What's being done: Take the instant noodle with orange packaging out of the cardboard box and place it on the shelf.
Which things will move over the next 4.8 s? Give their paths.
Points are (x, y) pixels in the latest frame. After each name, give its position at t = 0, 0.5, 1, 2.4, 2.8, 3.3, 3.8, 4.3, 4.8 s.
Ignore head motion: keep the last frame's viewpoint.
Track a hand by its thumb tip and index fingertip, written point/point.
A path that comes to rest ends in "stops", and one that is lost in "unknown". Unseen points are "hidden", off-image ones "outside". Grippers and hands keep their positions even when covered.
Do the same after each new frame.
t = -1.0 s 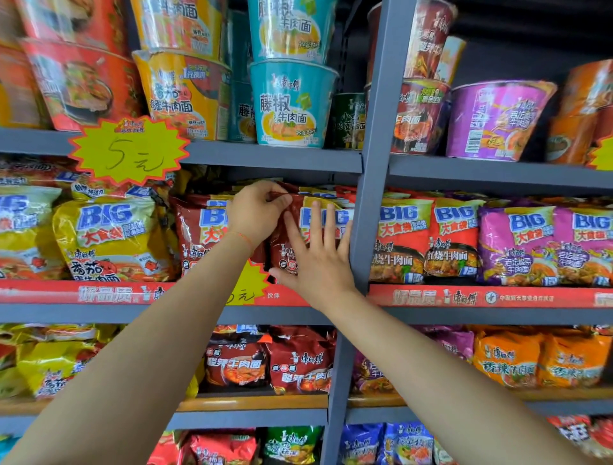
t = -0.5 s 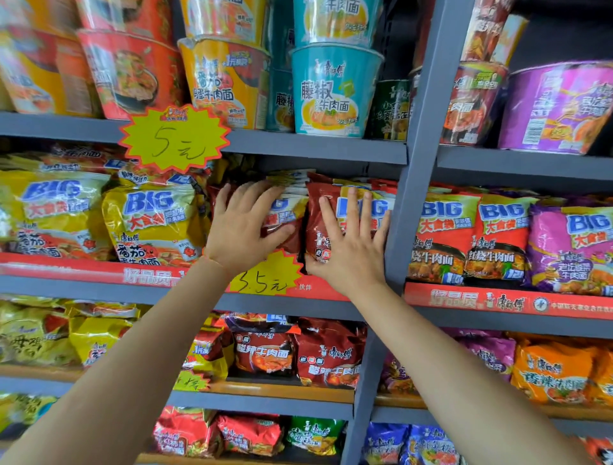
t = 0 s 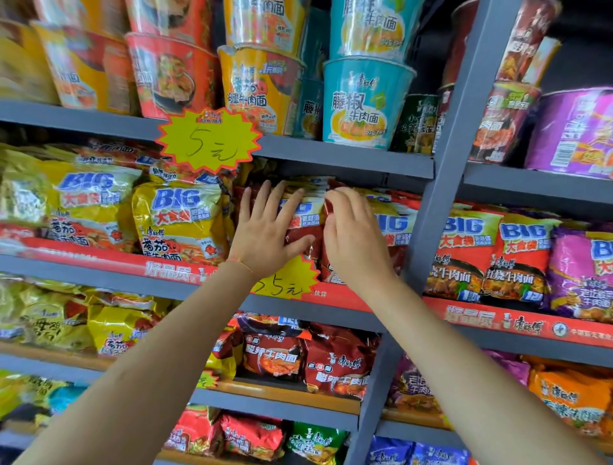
left hand: (311, 234)/(296, 193) (314, 256)/(307, 217) (312, 256)/(308, 221) (314, 234)/(305, 205) (346, 206)/(343, 195) (357, 203)/(355, 203) (390, 246)/(384, 211) (400, 265)/(395, 220) (378, 253)/(374, 249)
right hand: (331, 216)/(330, 197) (317, 197)/(319, 204) (299, 185)/(304, 185) (337, 259)/(341, 232) (399, 252)/(396, 229) (431, 222)/(427, 213) (426, 213)/(427, 214) (423, 213)/(427, 210) (470, 224)/(462, 226)

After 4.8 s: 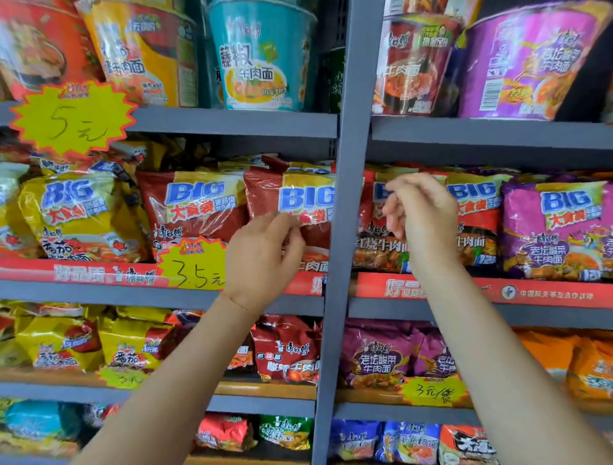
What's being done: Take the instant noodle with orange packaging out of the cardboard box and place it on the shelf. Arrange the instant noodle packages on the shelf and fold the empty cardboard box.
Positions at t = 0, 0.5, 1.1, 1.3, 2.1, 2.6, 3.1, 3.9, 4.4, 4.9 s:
left hand: (295, 230)/(296, 225) (213, 410)/(225, 418) unknown
right hand: (394, 187)/(385, 189) (279, 379)/(288, 398) outside outside outside outside outside outside unknown

